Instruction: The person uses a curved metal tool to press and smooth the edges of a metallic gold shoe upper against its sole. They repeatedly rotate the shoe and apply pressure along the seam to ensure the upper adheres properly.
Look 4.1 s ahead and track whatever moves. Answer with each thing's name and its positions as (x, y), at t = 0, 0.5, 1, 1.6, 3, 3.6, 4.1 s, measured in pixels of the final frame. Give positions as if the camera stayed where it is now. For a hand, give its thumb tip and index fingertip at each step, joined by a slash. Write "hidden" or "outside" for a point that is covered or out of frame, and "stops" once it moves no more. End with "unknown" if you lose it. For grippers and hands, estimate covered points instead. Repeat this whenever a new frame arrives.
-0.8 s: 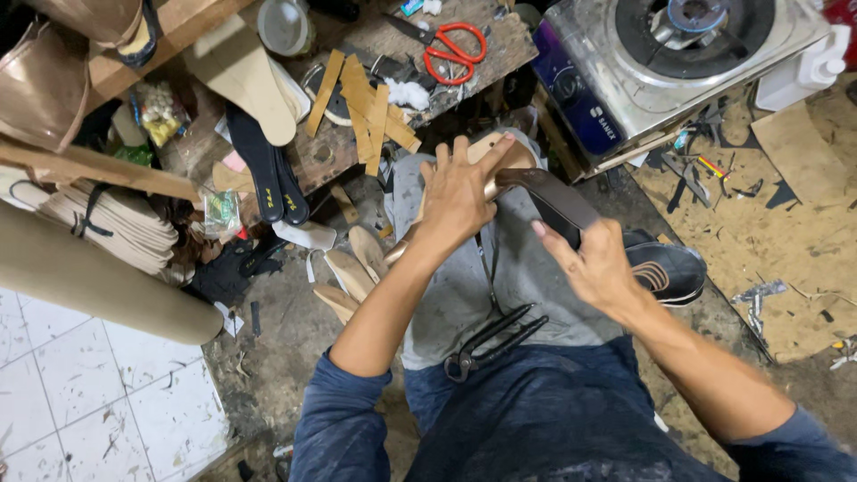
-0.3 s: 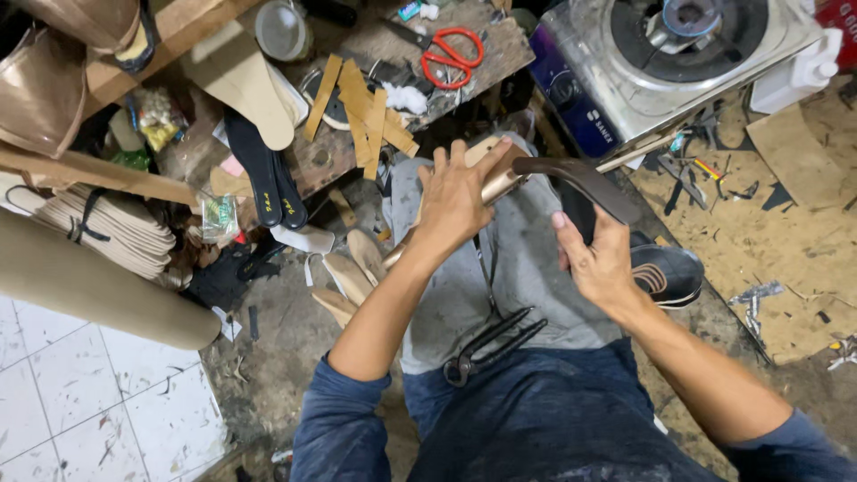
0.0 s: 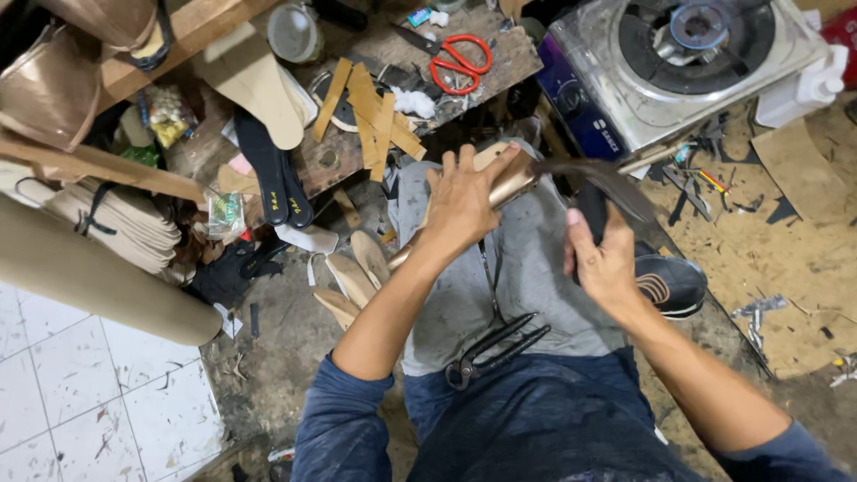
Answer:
metallic gold shoe on a last: (487, 187) (493, 214) (498, 244) (509, 242) (517, 242) (509, 246) (420, 153)
curved metal hammer tool with black handle: (592, 187) (641, 173) (610, 181) (581, 159) (561, 136) (554, 177) (631, 146)
left hand: (488, 215)/(516, 145) (519, 213)/(515, 142) (522, 219)/(513, 175) (529, 205)/(515, 169) (530, 198)/(515, 178) (519, 205)/(501, 166) (460, 176)/(402, 111)
right hand: (574, 212)/(576, 220) (612, 214)/(612, 189) (584, 222)/(587, 195) (569, 198)/(572, 176) (559, 171)/(567, 146) (550, 208)/(554, 181) (600, 196)/(609, 171)

